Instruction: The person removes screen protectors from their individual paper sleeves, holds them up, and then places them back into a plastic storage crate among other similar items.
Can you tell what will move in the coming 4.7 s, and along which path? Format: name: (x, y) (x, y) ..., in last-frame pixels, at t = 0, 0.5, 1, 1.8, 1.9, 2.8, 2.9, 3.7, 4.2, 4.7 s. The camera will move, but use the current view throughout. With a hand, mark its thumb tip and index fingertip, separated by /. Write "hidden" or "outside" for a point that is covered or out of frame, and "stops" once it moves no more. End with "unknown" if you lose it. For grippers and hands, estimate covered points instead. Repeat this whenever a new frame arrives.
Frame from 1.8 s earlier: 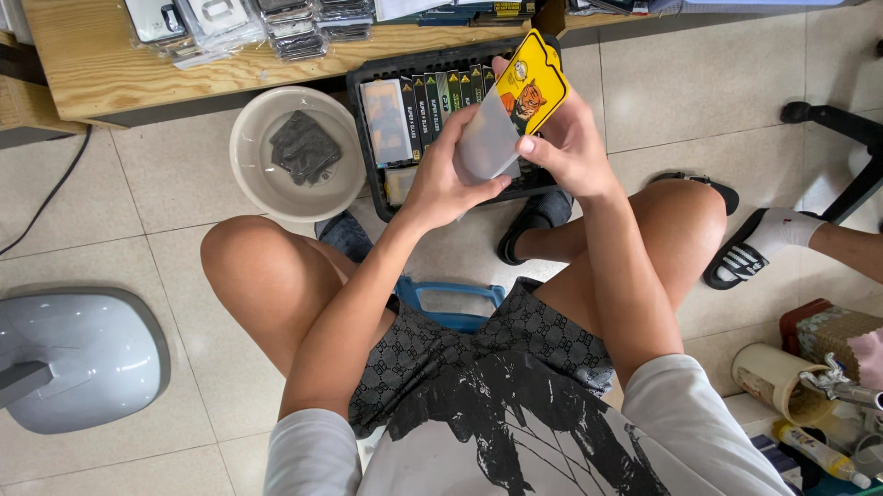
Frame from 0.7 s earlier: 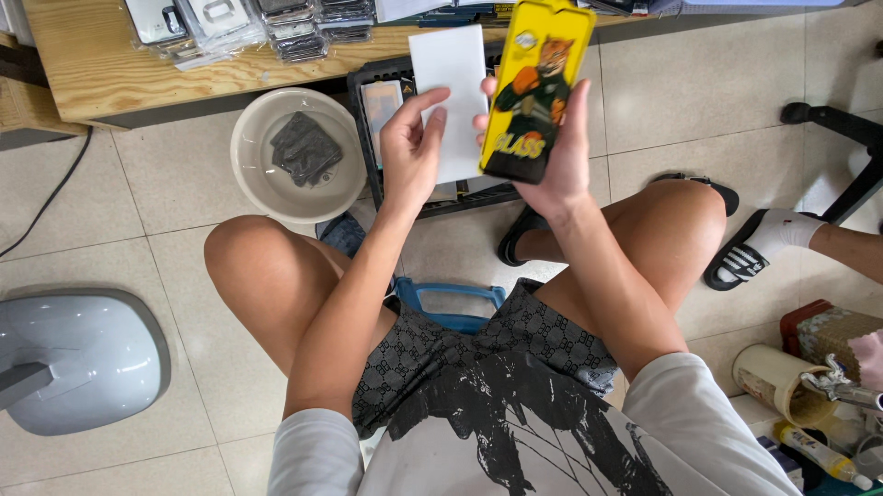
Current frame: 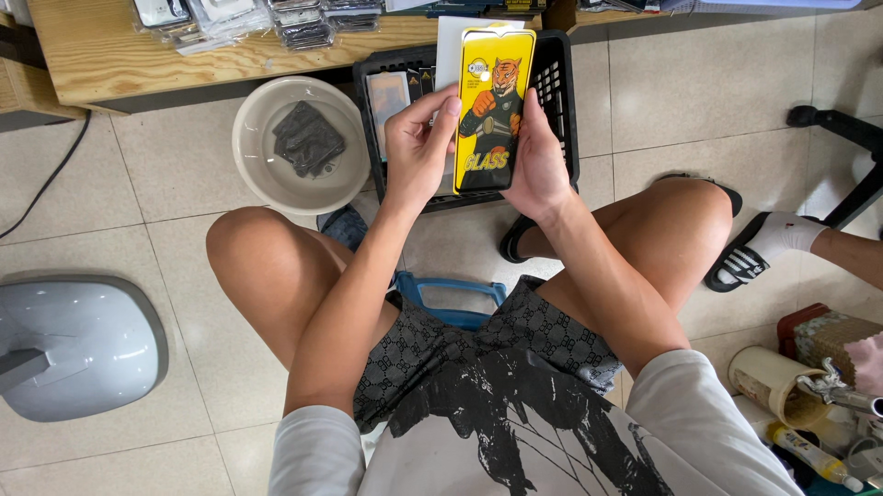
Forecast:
yellow tiger-print screen protector: (491, 110) (491, 111) (491, 111) (496, 112) (496, 112) (485, 87) (483, 91) (471, 95) stops
translucent white paper sleeve: (450, 72) (448, 71) (446, 71) (449, 71) (448, 70) (451, 86) (456, 87) (466, 100) stops
left hand: (456, 106)/(462, 83) (456, 107)/(462, 85) (455, 106)/(461, 85) (457, 111)/(464, 88) (457, 111)/(462, 89) (450, 106)/(450, 72) (465, 115)/(481, 120) (444, 98)/(463, 79) stops
right hand: (530, 93)/(475, 85) (528, 91)/(471, 85) (528, 91)/(473, 85) (531, 93)/(478, 85) (531, 93)/(479, 80) (493, 115)/(499, 72) (482, 121)/(506, 72) (506, 113)/(511, 77) (498, 119)/(512, 94) (498, 120)/(513, 96)

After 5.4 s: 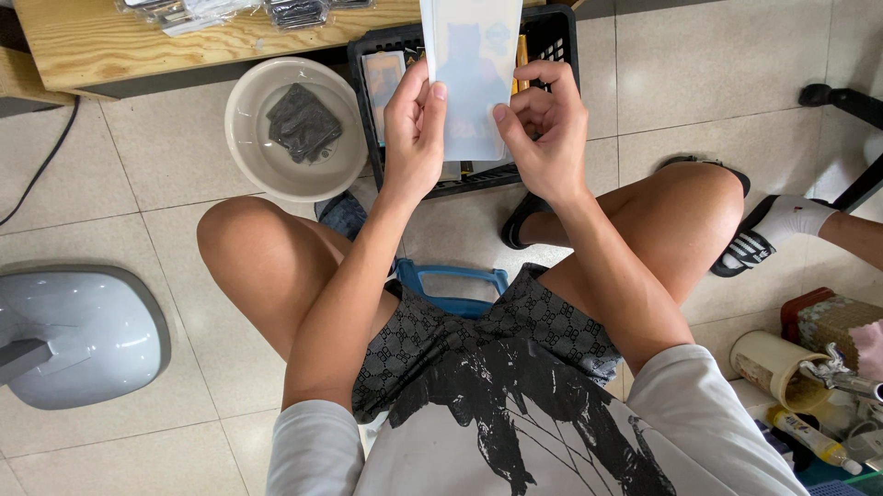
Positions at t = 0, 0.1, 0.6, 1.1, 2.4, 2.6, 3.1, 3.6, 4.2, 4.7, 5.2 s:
yellow tiger-print screen protector: (475, 74) (475, 74) (490, 74) (544, 41) (619, 63) (616, 64) (619, 66) (571, 68) (544, 98) (490, 154) (478, 141)
translucent white paper sleeve: (468, 79) (468, 78) (458, 88) (458, 103) (502, 156) (502, 156) (501, 154) (512, 186) (501, 183) (489, 160) (478, 144)
left hand: (441, 83)/(458, 54) (443, 84)/(455, 50) (464, 95)/(459, 73) (445, 80)/(459, 86) (514, 152)/(472, 171) (513, 152)/(466, 169) (512, 149)/(481, 169) (526, 166)/(500, 186) (521, 159)/(476, 174) (500, 127)/(473, 154) (483, 107)/(487, 107)
right hand: (499, 106)/(519, 82) (500, 106)/(519, 82) (489, 117)/(523, 49) (531, 106)/(547, 51) (687, 52)/(574, 33) (685, 51)/(573, 34) (687, 50)/(576, 29) (635, 66)/(530, 46) (644, 61)/(592, 29) (549, 87)/(500, 100) (508, 105)/(507, 56)

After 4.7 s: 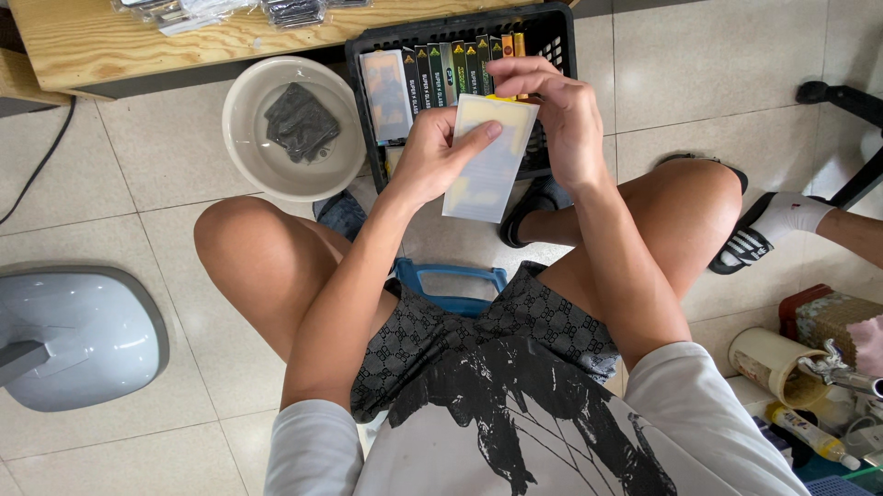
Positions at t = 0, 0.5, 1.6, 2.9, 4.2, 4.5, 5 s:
yellow tiger-print screen protector: (488, 153) (475, 140) (431, 108) (386, 89) stops
translucent white paper sleeve: (487, 158) (475, 143) (431, 109) (386, 90) stops
left hand: (499, 125)/(472, 152) (481, 105)/(485, 105) (477, 111)/(493, 98) (546, 176)/(550, 160) (551, 193)/(554, 182) stops
right hand: (547, 85)/(498, 98) (506, 103)/(506, 54) (458, 113)/(459, 120) (393, 119)/(403, 86) (417, 170)/(421, 154) (420, 174)/(425, 147) (432, 169)/(442, 157)

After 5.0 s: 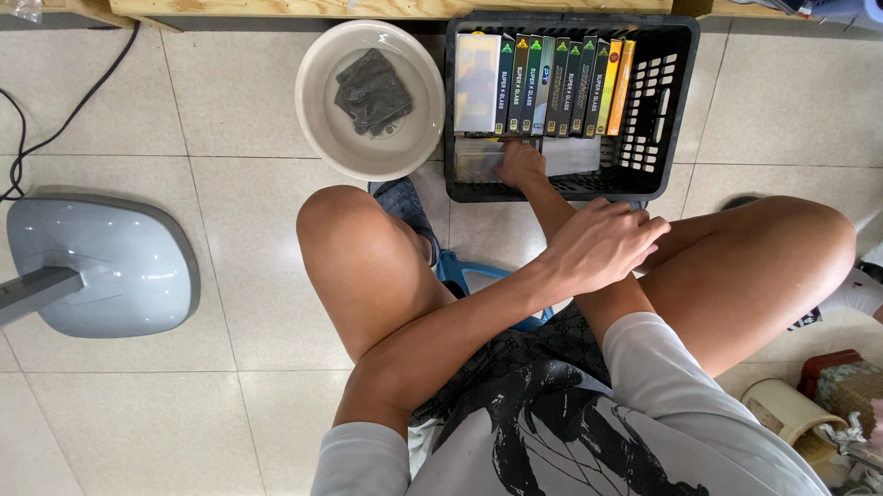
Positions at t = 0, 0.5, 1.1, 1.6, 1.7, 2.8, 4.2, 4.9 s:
yellow tiger-print screen protector: (486, 160) (514, 112) (616, 156) (653, 169) (650, 172) outside (653, 149) (648, 138)
translucent white paper sleeve: (486, 161) (514, 112) (615, 159) (649, 172) (647, 174) (657, 214) (606, 106) (619, 83)
left hand: (652, 246)/(660, 230) (648, 182)/(661, 153) (647, 167)/(576, 86) (620, 194)/(644, 112) (611, 194)/(648, 115) (641, 240)/(650, 152) (591, 107)/(593, 83) (594, 112)/(601, 71)
right hand: (495, 166)/(507, 156) (556, 148)/(549, 159) (592, 196)/(590, 228) (688, 142)/(682, 139) (681, 143)/(678, 142) outside (689, 144)/(578, 139) (658, 139)/(586, 125)

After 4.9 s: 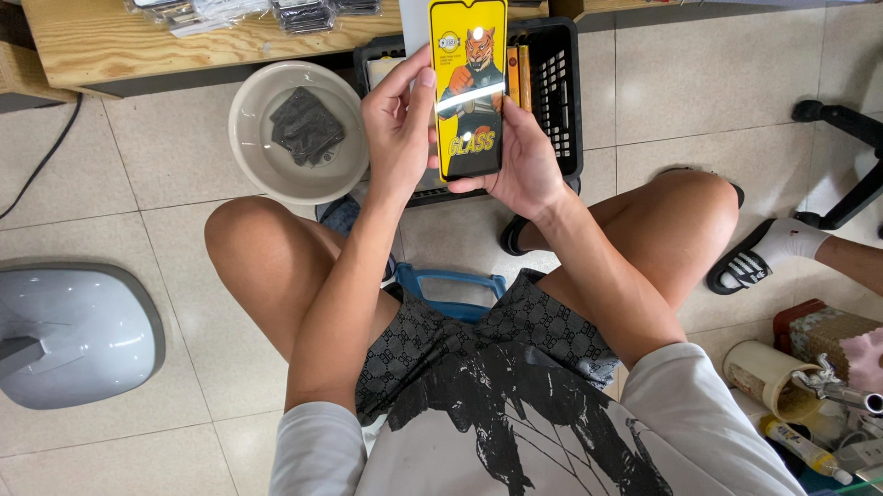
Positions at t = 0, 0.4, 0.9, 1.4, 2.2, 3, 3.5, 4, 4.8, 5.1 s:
yellow tiger-print screen protector: (469, 88) (471, 90) (472, 89) (476, 90) (479, 65) (463, 82) stops
translucent white paper sleeve: (417, 41) (418, 40) (419, 41) (424, 43) (443, 84) stops
left hand: (427, 77)/(433, 47) (429, 77)/(435, 49) (430, 77)/(436, 51) (434, 82)/(441, 55) (426, 79)/(445, 86) (445, 83)/(452, 63) stops
right hand: (504, 99)/(448, 100) (506, 100)/(454, 98) (507, 101)/(453, 101) (508, 102)/(452, 101) (493, 112)/(499, 72) (504, 110)/(508, 66) (503, 118)/(509, 76) (501, 121)/(512, 82) stops

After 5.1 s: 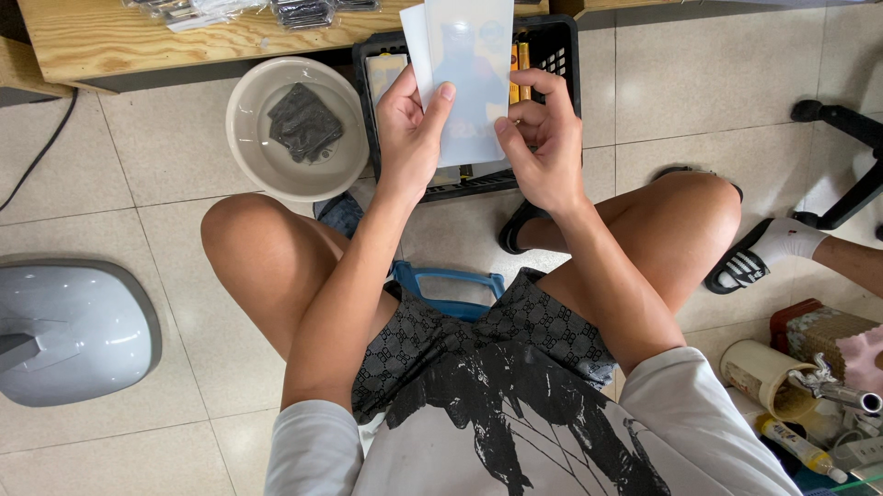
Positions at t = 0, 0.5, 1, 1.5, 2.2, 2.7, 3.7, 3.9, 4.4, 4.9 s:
yellow tiger-print screen protector: (469, 77) (487, 83) (608, 65) (640, 66) (574, 73) (536, 116) (453, 75) (435, 97) (395, 99) (390, 97)
translucent white paper sleeve: (444, 80) (448, 111) (476, 119) (505, 142) (511, 175) (499, 177) (453, 78) (435, 99) (396, 100) (391, 98)
left hand: (450, 83)/(456, 61) (481, 109)/(475, 93) (478, 100)/(481, 113) (509, 135)/(468, 158) (522, 159)/(498, 179) (521, 156)/(503, 172) (426, 77)/(389, 44) (495, 123)/(489, 100) (530, 179)/(532, 164) (529, 180)/(529, 163)
right hand: (504, 120)/(515, 83) (473, 125)/(519, 63) (635, 84)/(577, 19) (689, 64)/(615, 27) (627, 74)/(541, 43) (644, 62)/(575, 49) (476, 101)/(473, 107) (452, 114)/(447, 120) (408, 115)/(412, 116) (403, 125)/(418, 107)

